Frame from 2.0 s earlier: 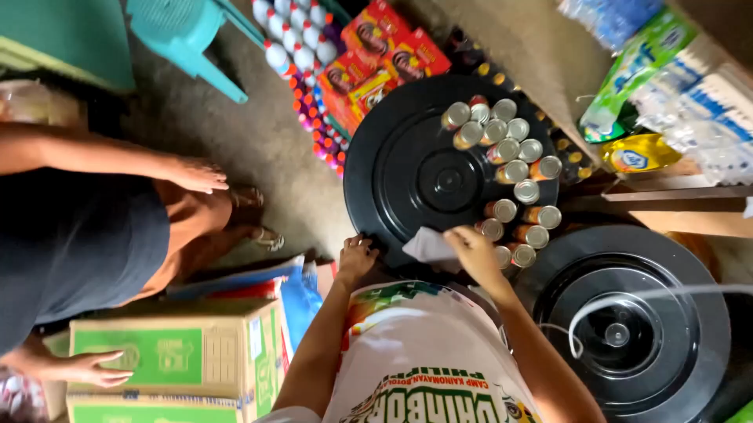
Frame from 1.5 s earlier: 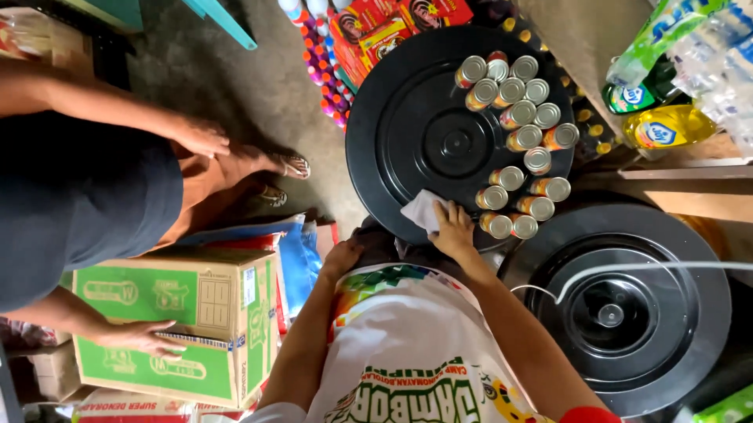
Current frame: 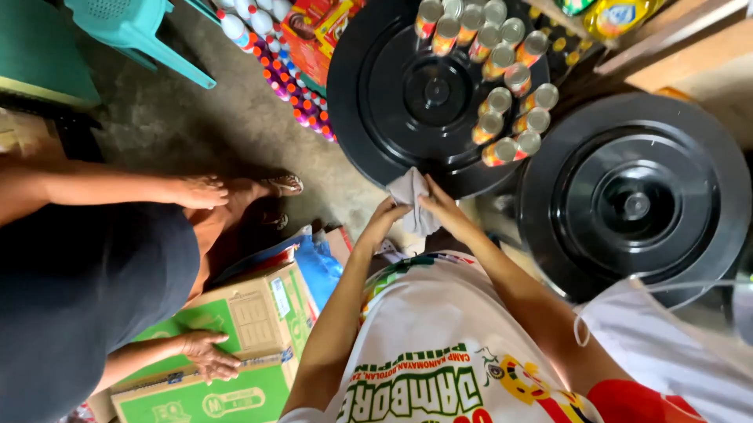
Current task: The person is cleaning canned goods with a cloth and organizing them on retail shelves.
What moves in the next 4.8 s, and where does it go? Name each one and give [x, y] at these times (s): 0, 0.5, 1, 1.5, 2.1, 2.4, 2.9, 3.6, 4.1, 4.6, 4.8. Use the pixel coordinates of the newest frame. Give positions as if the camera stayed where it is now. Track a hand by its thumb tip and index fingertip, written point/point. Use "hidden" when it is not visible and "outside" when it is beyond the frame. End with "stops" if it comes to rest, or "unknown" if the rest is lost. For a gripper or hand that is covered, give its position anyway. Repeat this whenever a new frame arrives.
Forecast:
light grey cleaning cloth: [412, 200] [441, 178] [457, 163] [517, 203] [485, 142] [362, 112] [395, 112] [401, 124] [380, 123] [368, 140] [395, 100]
small red and orange can: [487, 127] [487, 127] [487, 127] [487, 127] [431, 125] [352, 89] hidden hidden hidden [372, 90] [389, 142]
left hand: [408, 205]/[410, 196] [432, 169]/[433, 170] [454, 161]/[446, 173] [488, 162]/[480, 133] [422, 116]/[430, 107] [331, 94]/[365, 84] [370, 108]/[394, 102] [383, 109]/[406, 104] [359, 101]/[387, 96] [345, 81]/[391, 84] [387, 110]/[405, 93]
right hand: [421, 196]/[424, 175] [472, 157]/[455, 155] [466, 171]/[475, 153] [526, 195]/[527, 188] [485, 151]/[486, 137] [373, 129]/[352, 81] [390, 132]/[393, 92] [395, 145]/[402, 102] [377, 144]/[385, 96] [376, 162]/[365, 121] [392, 136]/[395, 99]

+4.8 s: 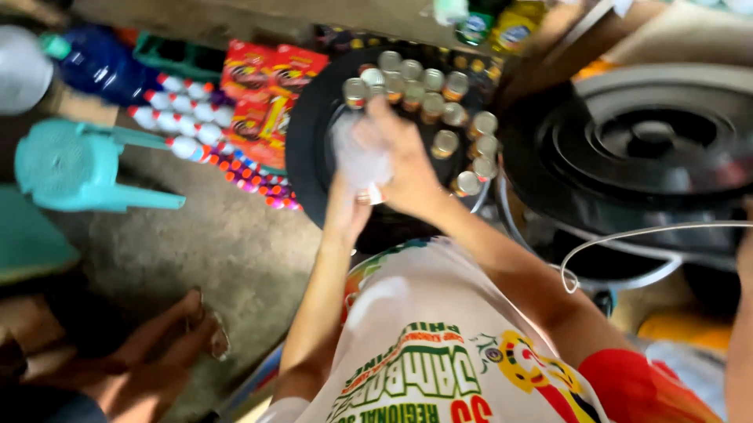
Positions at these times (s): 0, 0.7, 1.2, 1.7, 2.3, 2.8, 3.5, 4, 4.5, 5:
light grey cleaning cloth: [359, 153] [351, 174] [355, 147] [357, 190] [364, 208] [377, 181] [621, 210] [656, 287] [577, 290] [367, 134]
small red and orange can: [368, 188] [324, 180] [345, 194] [330, 208] [329, 187] [349, 164] hidden hidden [592, 242] [332, 120]
left hand: [356, 162]/[366, 140] [299, 174]/[323, 150] [360, 194]/[333, 166] [355, 217]/[322, 186] [313, 191]/[310, 163] [330, 161]/[353, 139] [573, 194]/[591, 188] [596, 232]/[626, 242] [557, 260]/[591, 241] [308, 110]/[348, 94]
right hand: [368, 183]/[358, 152] [358, 185]/[338, 158] [362, 162]/[349, 145] [377, 198]/[339, 186] [366, 210]/[348, 192] [385, 189]/[370, 161] [577, 219]/[666, 193] [609, 282]/[715, 286] [543, 285]/[624, 280] [365, 130]/[368, 92]

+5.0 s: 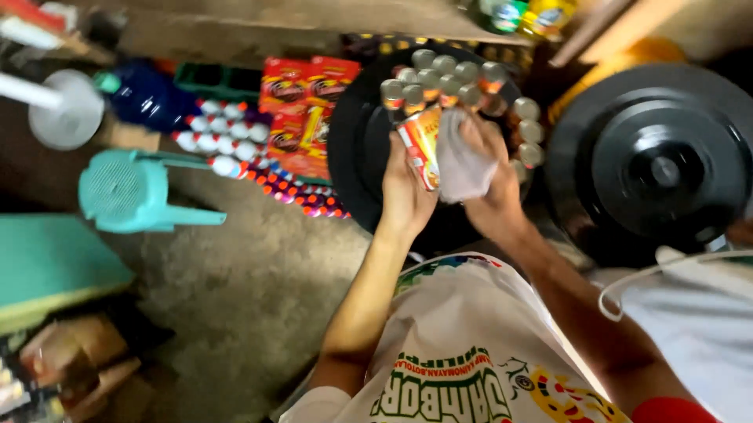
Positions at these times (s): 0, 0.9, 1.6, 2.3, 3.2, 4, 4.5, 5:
light grey cleaning cloth: [462, 159] [375, 98] [419, 140] [428, 84] [420, 98] [424, 175] [417, 205] [437, 189]
small red and orange can: [424, 147] [380, 143] [378, 128] [420, 121] [429, 137] [413, 150] [395, 144] [415, 121]
left hand: [397, 140]/[433, 121] [351, 140]/[371, 119] [389, 134]/[368, 117] [437, 136]/[404, 101] [433, 145]/[418, 120] [423, 163]/[399, 134] [399, 152]/[380, 127] [414, 127]/[407, 99]
right hand: [461, 154]/[462, 120] [388, 119]/[365, 87] [427, 147]/[406, 120] [426, 99]/[408, 72] [424, 112]/[407, 98] [423, 145]/[411, 151] [425, 224]/[421, 198] [430, 130]/[418, 107]

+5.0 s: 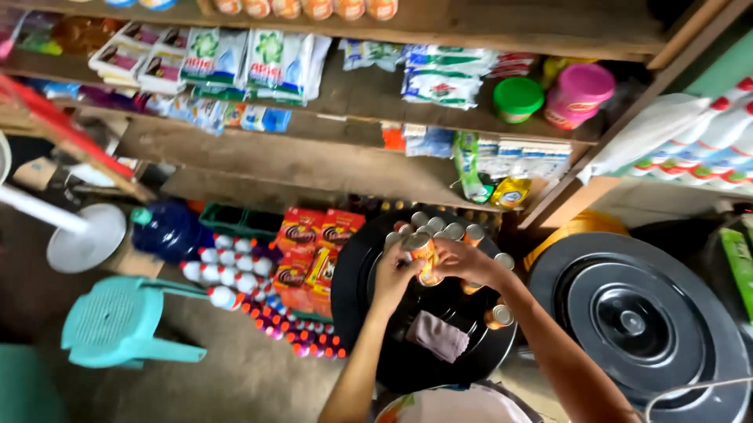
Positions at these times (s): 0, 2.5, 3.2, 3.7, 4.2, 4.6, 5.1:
round black bin lid: [629, 323] [629, 323] [629, 323] [629, 323] [664, 193] [699, 161] [701, 172]
left hand: [423, 263]/[417, 241] [386, 328]/[365, 308] [386, 329]/[376, 310] [431, 305]/[422, 289] [608, 204]/[609, 179] [627, 155]/[633, 147] [603, 177]/[614, 169]

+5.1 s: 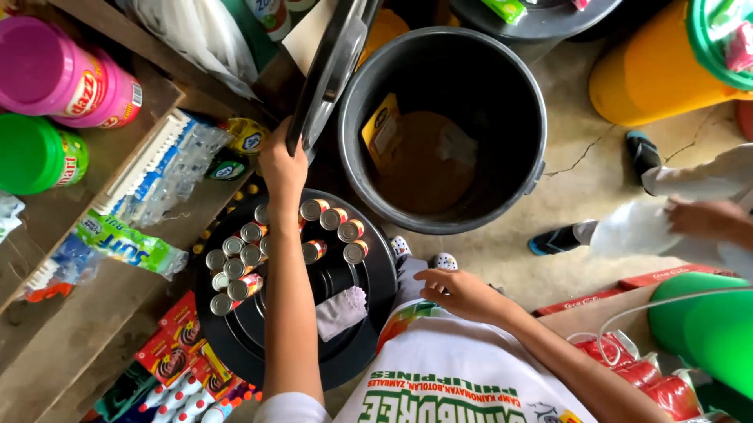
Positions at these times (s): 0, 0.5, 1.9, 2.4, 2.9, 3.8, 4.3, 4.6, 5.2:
round black bin lid: [334, 65] [334, 62] [338, 69] [337, 72] [329, 72] [324, 72] [314, 81] [310, 93] [308, 141]
left hand: [298, 132]/[294, 117] [315, 147]/[299, 130] [339, 185]/[303, 158] [334, 197]/[301, 174] [330, 200]/[298, 178] [328, 200]/[298, 179] [325, 205]/[290, 185] [326, 209]/[290, 193] [356, 252]/[337, 238]
right hand: [425, 292]/[416, 278] [418, 295]/[415, 278] [405, 300]/[404, 278] [404, 298]/[403, 277] [405, 295]/[403, 275] [405, 294]/[404, 274] [410, 295]/[408, 274] [419, 296]/[417, 274] [447, 305]/[441, 282]

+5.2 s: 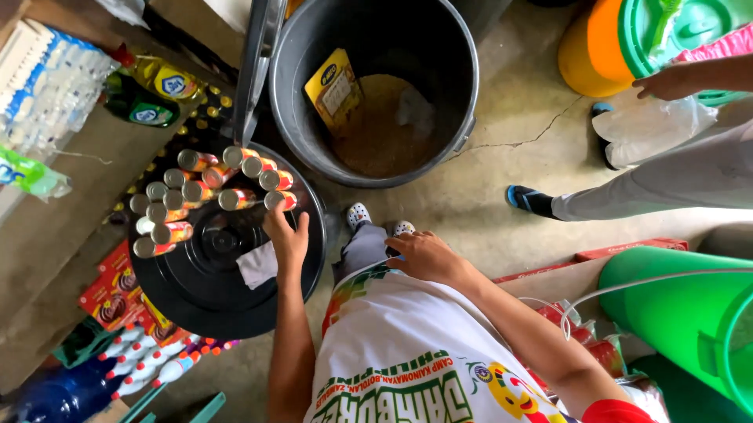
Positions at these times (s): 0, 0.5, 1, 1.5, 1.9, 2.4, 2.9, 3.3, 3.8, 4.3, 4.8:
light grey cleaning cloth: [258, 266] [258, 266] [258, 266] [258, 266] [258, 266] [258, 266] [205, 294] [204, 279] [239, 289] [284, 260] [288, 143]
small red and orange can: [280, 201] [280, 201] [280, 201] [280, 201] [280, 201] [280, 201] [280, 201] [280, 201] [280, 201] [270, 220] [238, 305]
left hand: [304, 215]/[281, 201] [329, 292]/[319, 288] [323, 302]/[319, 298] [310, 323]/[307, 319] [293, 345]/[291, 342] [304, 358]/[304, 355] [295, 351]/[295, 347] [261, 311]/[261, 307] [298, 225]/[281, 214] [294, 216]/[274, 207] [257, 298]/[246, 293]
right hand: [389, 264]/[386, 242] [409, 273]/[405, 257] [356, 299]/[351, 283] [320, 334]/[317, 313] [294, 353]/[292, 332] [289, 322]/[288, 313] [287, 275]/[263, 259] [290, 264]/[269, 254] [314, 284]/[313, 267] [350, 253]/[346, 233] [300, 129]/[301, 113]

